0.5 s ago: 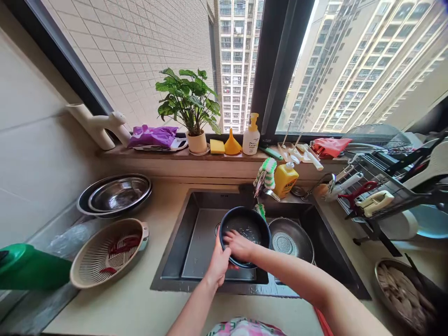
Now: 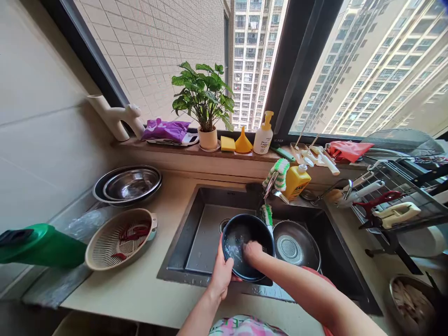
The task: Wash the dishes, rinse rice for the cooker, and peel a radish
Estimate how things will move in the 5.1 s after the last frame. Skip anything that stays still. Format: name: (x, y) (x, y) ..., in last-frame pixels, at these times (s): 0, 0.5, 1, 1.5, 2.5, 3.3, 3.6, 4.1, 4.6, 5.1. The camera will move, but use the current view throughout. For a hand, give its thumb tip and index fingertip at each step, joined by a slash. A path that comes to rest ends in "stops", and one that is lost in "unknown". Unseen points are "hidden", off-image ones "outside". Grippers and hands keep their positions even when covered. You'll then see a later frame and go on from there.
rice cooker inner pot, copper outside and dark inside: (248, 247) (247, 250) (246, 251) (247, 252) (248, 253) (245, 251) (244, 251) (247, 253) (244, 251) (236, 244)
left hand: (238, 254)/(221, 237) (236, 263)/(221, 239) (235, 264)/(221, 240) (234, 265)/(221, 240) (234, 265)/(221, 241) (232, 265)/(220, 241) (231, 263)/(218, 239) (234, 263)/(223, 236) (232, 259)/(222, 232) (223, 252)/(215, 228)
right hand: (246, 256)/(243, 252) (229, 258)/(232, 265) (243, 254)/(242, 249) (229, 255)/(232, 260) (231, 247)/(230, 242) (238, 268)/(235, 264) (235, 247)/(232, 248) (229, 240)/(232, 240) (232, 251)/(229, 235) (264, 243)/(260, 236)

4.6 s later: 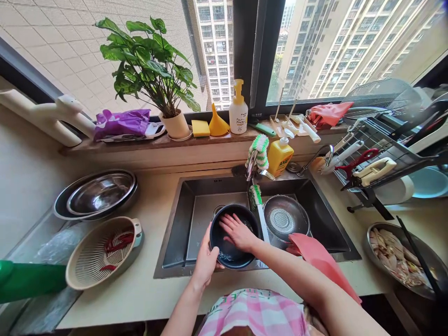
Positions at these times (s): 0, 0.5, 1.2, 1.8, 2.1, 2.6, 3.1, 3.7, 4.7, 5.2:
rice cooker inner pot, copper outside and dark inside: (234, 236) (225, 231) (220, 231) (219, 230) (218, 228) (216, 227) stops
left hand: (222, 247)/(210, 223) (212, 242)/(201, 221) (207, 243)/(202, 220) (209, 243)/(207, 219) (209, 241)/(210, 218) (210, 241)/(212, 218) (213, 242)/(216, 218) (217, 245)/(221, 221) (221, 247)/(227, 222) (222, 248)/(228, 223)
right hand: (224, 238)/(219, 223) (255, 223)/(251, 217) (246, 244)/(241, 225) (244, 245)/(240, 226) (244, 243)/(240, 225) (241, 243)/(238, 224) (239, 244)/(236, 224) (240, 246)/(236, 223) stops

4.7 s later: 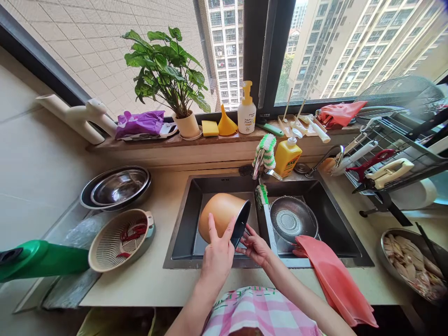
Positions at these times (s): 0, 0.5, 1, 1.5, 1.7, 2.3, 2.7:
rice cooker inner pot, copper outside and dark inside: (225, 220) (225, 221) (226, 221) (226, 221) (227, 220) (238, 206) (250, 188)
left hand: (227, 241)/(233, 218) (228, 243)/(234, 219) (229, 243)/(236, 220) (229, 245)/(237, 221) (230, 243)/(236, 221) (225, 219)/(213, 202) (241, 196)/(227, 183)
right hand: (246, 244)/(244, 222) (246, 245)/(244, 223) (246, 245)/(244, 224) (246, 246)/(244, 224) (247, 243)/(246, 223) (274, 181)/(274, 171) (274, 173)/(270, 173)

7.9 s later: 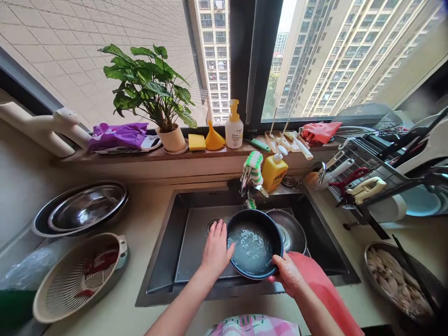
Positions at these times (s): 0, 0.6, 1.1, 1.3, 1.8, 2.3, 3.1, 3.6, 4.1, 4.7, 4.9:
rice cooker inner pot, copper outside and dark inside: (255, 244) (257, 257) (259, 261) (257, 257) (260, 258) (261, 259) (272, 256) (269, 255) (267, 254) stops
left hand: (232, 243)/(230, 223) (267, 257)/(270, 259) (272, 268)/(268, 268) (273, 265)/(273, 266) (253, 262)/(259, 261) (233, 238)/(236, 233) (242, 239)/(246, 234) (239, 241)/(246, 238) (239, 242)/(244, 238) stops
right hand: (270, 260)/(270, 250) (279, 275)/(276, 261) (278, 275)/(275, 252) (279, 275)/(275, 253) (283, 274)/(278, 253) (284, 271)/(283, 241) (291, 261)/(289, 234) (284, 256)/(283, 231) (280, 253)/(279, 229) (272, 250)/(272, 228) (269, 249)/(273, 228)

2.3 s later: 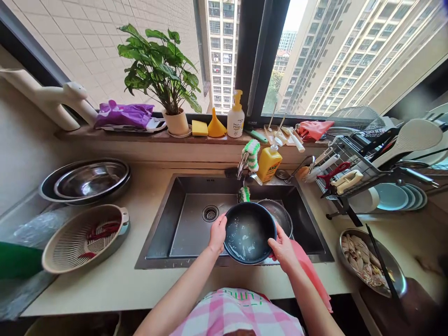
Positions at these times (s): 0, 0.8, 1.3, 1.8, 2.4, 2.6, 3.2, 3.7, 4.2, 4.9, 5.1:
rice cooker inner pot, copper outside and dark inside: (250, 233) (259, 230) (257, 230) (256, 229) (253, 229) (253, 229) (252, 228) stops
left hand: (227, 215)/(230, 212) (235, 217)/(238, 214) (231, 219)/(238, 218) (231, 221)/(237, 218) (231, 222)/(235, 219) (231, 223)/(235, 220) (229, 224)/(233, 221) stops
right hand: (269, 242)/(271, 221) (276, 231)/(276, 213) (270, 227)/(272, 210) (267, 225)/(268, 208) (260, 221)/(262, 206) (258, 221)/(263, 207) (252, 220)/(257, 207) (248, 221)/(253, 207) (244, 222)/(249, 207) (241, 222)/(245, 208) (239, 222)/(245, 209)

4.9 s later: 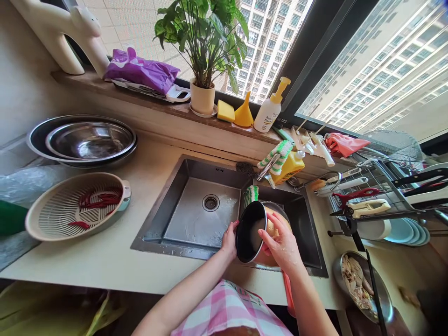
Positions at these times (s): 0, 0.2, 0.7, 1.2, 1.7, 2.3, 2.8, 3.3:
right hand: (260, 230)/(263, 213) (258, 229)/(262, 214) (256, 229)/(260, 214) (255, 230)/(258, 215) (254, 230)/(257, 215) (252, 230)/(255, 215) stops

